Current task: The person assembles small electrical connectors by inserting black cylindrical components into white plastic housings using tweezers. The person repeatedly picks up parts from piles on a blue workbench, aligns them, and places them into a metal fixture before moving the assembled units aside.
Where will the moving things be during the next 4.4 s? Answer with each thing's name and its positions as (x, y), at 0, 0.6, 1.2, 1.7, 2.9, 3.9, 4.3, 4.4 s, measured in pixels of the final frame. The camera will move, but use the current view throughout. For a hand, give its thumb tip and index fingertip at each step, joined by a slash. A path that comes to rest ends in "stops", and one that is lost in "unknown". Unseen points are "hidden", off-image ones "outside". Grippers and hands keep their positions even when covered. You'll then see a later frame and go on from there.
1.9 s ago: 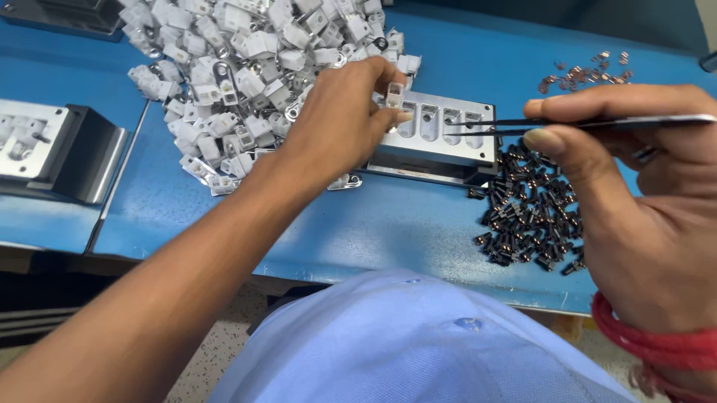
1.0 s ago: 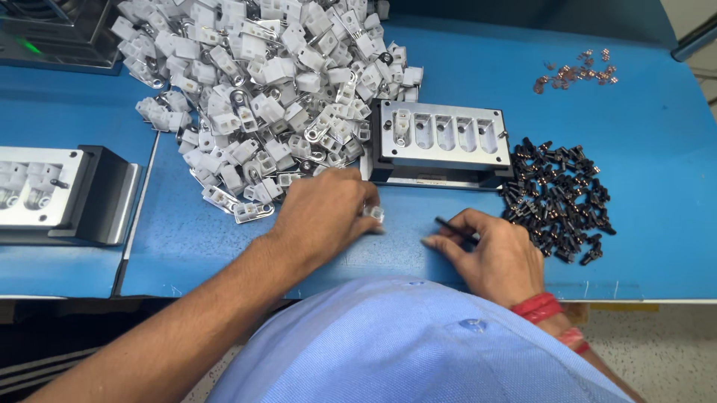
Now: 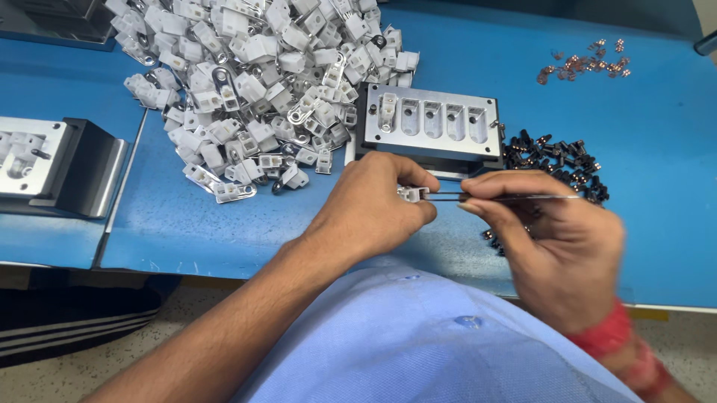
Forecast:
black tweezers: (504, 197) (481, 163) (605, 175) (518, 203) (493, 185) (498, 237) (455, 206) (464, 186)
white plastic housing: (412, 195) (399, 161) (411, 118) stops
white plastic housing: hidden hidden hidden (338, 168) (408, 194) (430, 120) stops
white plastic housing: hidden hidden hidden hidden hidden (317, 200) (367, 162) (374, 151)
black pin with copper clip: hidden hidden hidden hidden hidden hidden (421, 178) (429, 163)
left hand: (421, 213)/(424, 190) (400, 161)/(415, 147) (350, 170)/(337, 132) (347, 180)/(333, 163) (416, 208)/(420, 184) (311, 216)/(322, 182) (379, 186)/(353, 168) (393, 163)/(380, 145)
right hand: (477, 203)/(479, 181) (457, 168)/(466, 143) (574, 181)/(557, 178) (480, 212)/(483, 200) (478, 192)/(479, 170) (459, 239)/(476, 230) (448, 166)/(434, 181) (463, 150)/(443, 165)

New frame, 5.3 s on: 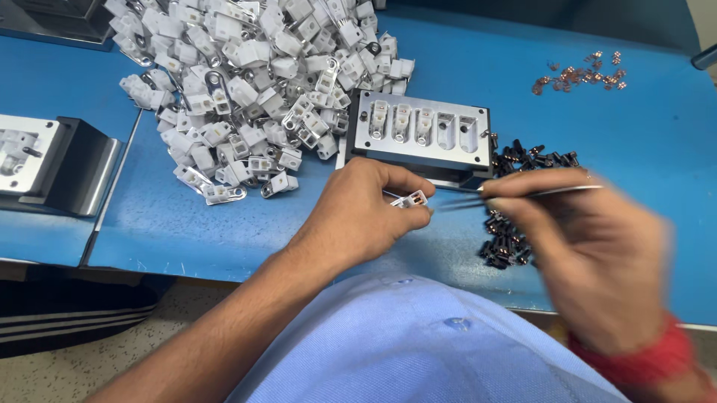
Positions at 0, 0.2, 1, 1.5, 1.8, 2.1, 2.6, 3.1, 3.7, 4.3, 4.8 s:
black tweezers: (518, 195) (491, 200) (597, 186) (557, 223) (518, 246) (509, 243) (483, 254) (451, 249) (437, 197) (466, 206) (463, 202)
white plastic housing: (410, 201) (407, 202) (466, 114) (444, 114) (447, 126) (456, 126) (448, 135) stops
white plastic housing: (280, 186) (280, 186) (280, 186) (280, 186) (280, 186) (280, 186) (280, 186) (278, 183) (373, 211) (352, 201) (408, 209)
left hand: (421, 218)/(424, 196) (418, 219)/(422, 194) (474, 134)/(469, 98) (459, 137)/(448, 97) (463, 151)/(447, 107) (463, 147)/(457, 109) (454, 144)/(433, 81) (289, 203)/(280, 174) (370, 200)/(380, 187) (366, 216)/(369, 194) (420, 243)/(426, 169)
right hand: (500, 203)/(499, 183) (481, 193)/(481, 172) (552, 190)/(562, 172) (537, 227)/(524, 221) (484, 265)/(496, 246) (470, 251)/(478, 241) (451, 254)/(457, 242) (423, 257)/(423, 243) (396, 225)/(407, 200) (424, 206)/(423, 184) (430, 217)/(436, 187)

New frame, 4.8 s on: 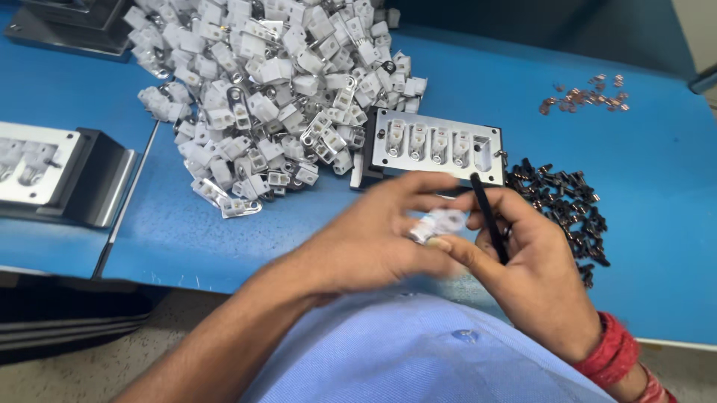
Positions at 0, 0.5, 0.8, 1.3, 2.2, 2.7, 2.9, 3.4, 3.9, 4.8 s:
black tweezers: (490, 219) (542, 151) (562, 188) (527, 216) (365, 165) (352, 165) (351, 173) (379, 224) (400, 236) (491, 246)
five-slot metal fixture plate: (438, 147) (438, 147) (439, 164) (27, 99) (161, 178) outside outside outside hidden hidden
white plastic housing: (395, 137) (395, 137) (395, 137) (309, 143) (138, 155) hidden hidden hidden hidden hidden
white plastic housing: (417, 141) (417, 141) (417, 141) (334, 149) (156, 167) hidden hidden hidden hidden hidden
white plastic housing: (439, 144) (439, 144) (439, 144) (360, 156) (188, 180) hidden hidden hidden hidden hidden
white plastic housing: (460, 149) (460, 149) (460, 149) (383, 163) (215, 195) hidden hidden hidden hidden hidden
white plastic housing: (437, 225) (503, 160) (486, 169) (409, 180) (232, 206) hidden hidden hidden hidden hidden
pile of white housings: (271, 87) (271, 87) (271, 87) (271, 87) (271, 87) (271, 87) (271, 87) (271, 87) (279, 87) (310, 108)
left hand: (454, 260)/(454, 186) (460, 251)/(441, 234) (444, 180)/(426, 181) (4, 100)/(48, 105) (161, 205)/(159, 186) outside outside outside/(4, 150) (188, 67)/(170, 58) (262, 168)/(201, 126)
right hand: (457, 233)/(461, 203) (503, 169)/(514, 139) (525, 201)/(531, 172) (494, 214)/(500, 199) (336, 178)/(345, 161) (324, 179)/(327, 162) (321, 184)/(327, 167) (347, 232)/(359, 215) (373, 246)/(379, 225) (465, 257)/(459, 241)

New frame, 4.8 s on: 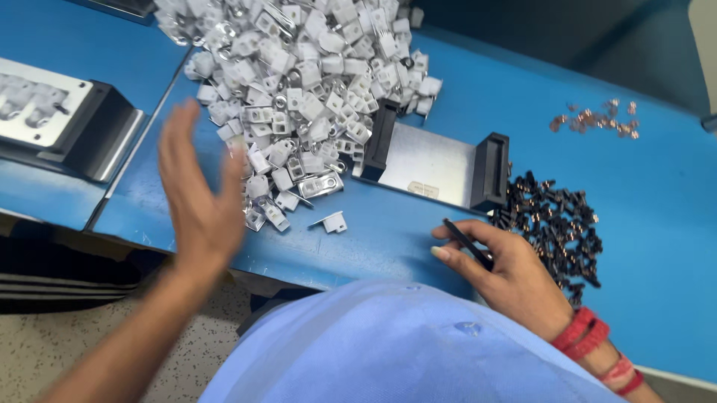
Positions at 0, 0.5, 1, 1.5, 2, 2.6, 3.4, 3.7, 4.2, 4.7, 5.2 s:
black tweezers: (468, 245) (535, 298) (620, 221) (678, 169) (613, 120) (520, 103) (517, 212) (548, 237) (505, 200) (493, 100) (539, 251)
handful of black pins: hidden hidden hidden hidden hidden hidden (397, 255) (414, 271) (425, 268) (419, 283) (430, 273)
black pin with copper clip: hidden hidden hidden hidden hidden hidden (460, 211) (461, 223) (462, 237) (464, 222) (464, 222)
left hand: (243, 143)/(186, 95) (348, 188)/(276, 121) (562, 59)/outside (514, 67)/(477, 47) (482, 61)/(447, 57) (510, 42)/(487, 60) (448, 192)/(443, 230) (485, 222)/(475, 255) (441, 222)/(459, 255) (451, 231)/(460, 253) (482, 243)/(472, 272)
right hand: (441, 253)/(438, 237) (505, 284)/(509, 279) (607, 264)/(582, 255) (678, 184)/(688, 176) (614, 133)/(618, 123) (499, 120)/(510, 108) (472, 215)/(469, 192) (500, 240)/(496, 217) (487, 236)/(489, 202) (465, 125)/(471, 114) (500, 270)/(494, 256)

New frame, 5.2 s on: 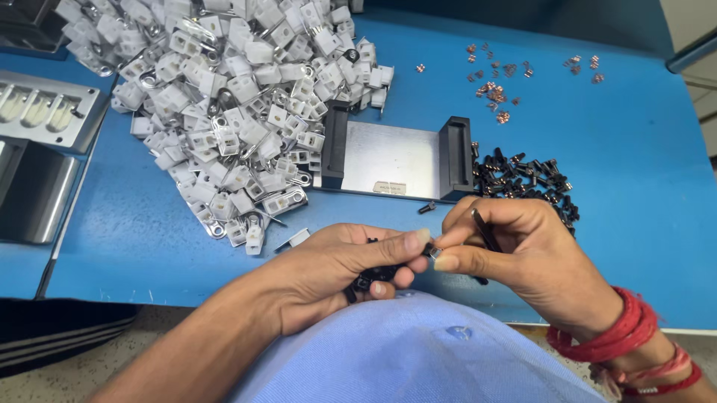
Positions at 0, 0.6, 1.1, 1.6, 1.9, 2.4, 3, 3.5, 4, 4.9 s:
black tweezers: (485, 233) (485, 121) (454, 70) (484, 261) (466, 255) (500, 61) (493, 241) (440, 288) (571, 98) (468, 247)
handful of black pins: (372, 275) (359, 280) (362, 297) (368, 290) (371, 294) (376, 301) (383, 296) (352, 295) (343, 304) (377, 282)
black pin with copper clip: (431, 251) (407, 229) stops
black pin with copper clip: hidden hidden hidden (423, 263) (424, 263) (420, 248) stops
left hand: (421, 235)/(417, 267) (368, 241)/(395, 250) (389, 253)/(393, 260) (413, 262)/(421, 272) (423, 254)/(414, 284) (421, 279)/(416, 269) (424, 262)/(426, 259) (404, 285)/(405, 293) (372, 274)/(390, 269) (404, 238)/(417, 244)
right hand: (448, 260)/(442, 245) (452, 145)/(449, 130) (423, 93)/(422, 80) (429, 276)/(430, 239) (425, 279)/(429, 251) (472, 78)/(485, 72) (457, 263)/(447, 231) (403, 298)/(401, 261) (540, 101)/(550, 92) (418, 256)/(429, 238)

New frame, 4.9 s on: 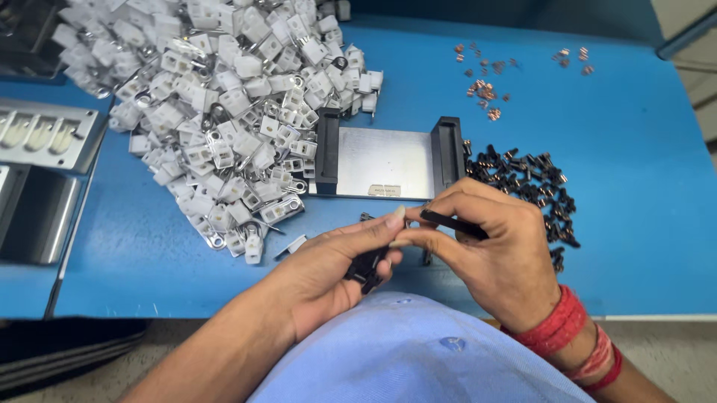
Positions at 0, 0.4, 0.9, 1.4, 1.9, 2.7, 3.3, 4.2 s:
black tweezers: (455, 225) (433, 232) (451, 235) (535, 59) (514, 149) (462, 237) (484, 244) (540, 98)
handful of black pins: (366, 268) (348, 259) (377, 283) (371, 300) (357, 285) (370, 270) (391, 280) (410, 313)
black pin with copper clip: (406, 223) (394, 221) (389, 219) stops
black pin with copper clip: hidden hidden hidden hidden (394, 243) (410, 231) (430, 258) (452, 240)
left hand: (391, 220)/(406, 227) (377, 206)/(399, 219) (408, 239)/(408, 276) (383, 251)/(399, 269) (386, 236)/(394, 251) (394, 213)/(401, 247) (430, 240)/(424, 270) (432, 264)/(448, 280)
right hand: (406, 237)/(415, 218) (387, 231)/(398, 210) (404, 254)/(406, 227) (511, 71)/(519, 54) (494, 163)/(494, 149) (425, 240)/(420, 218) (440, 273)/(445, 255) (513, 105)/(526, 103)

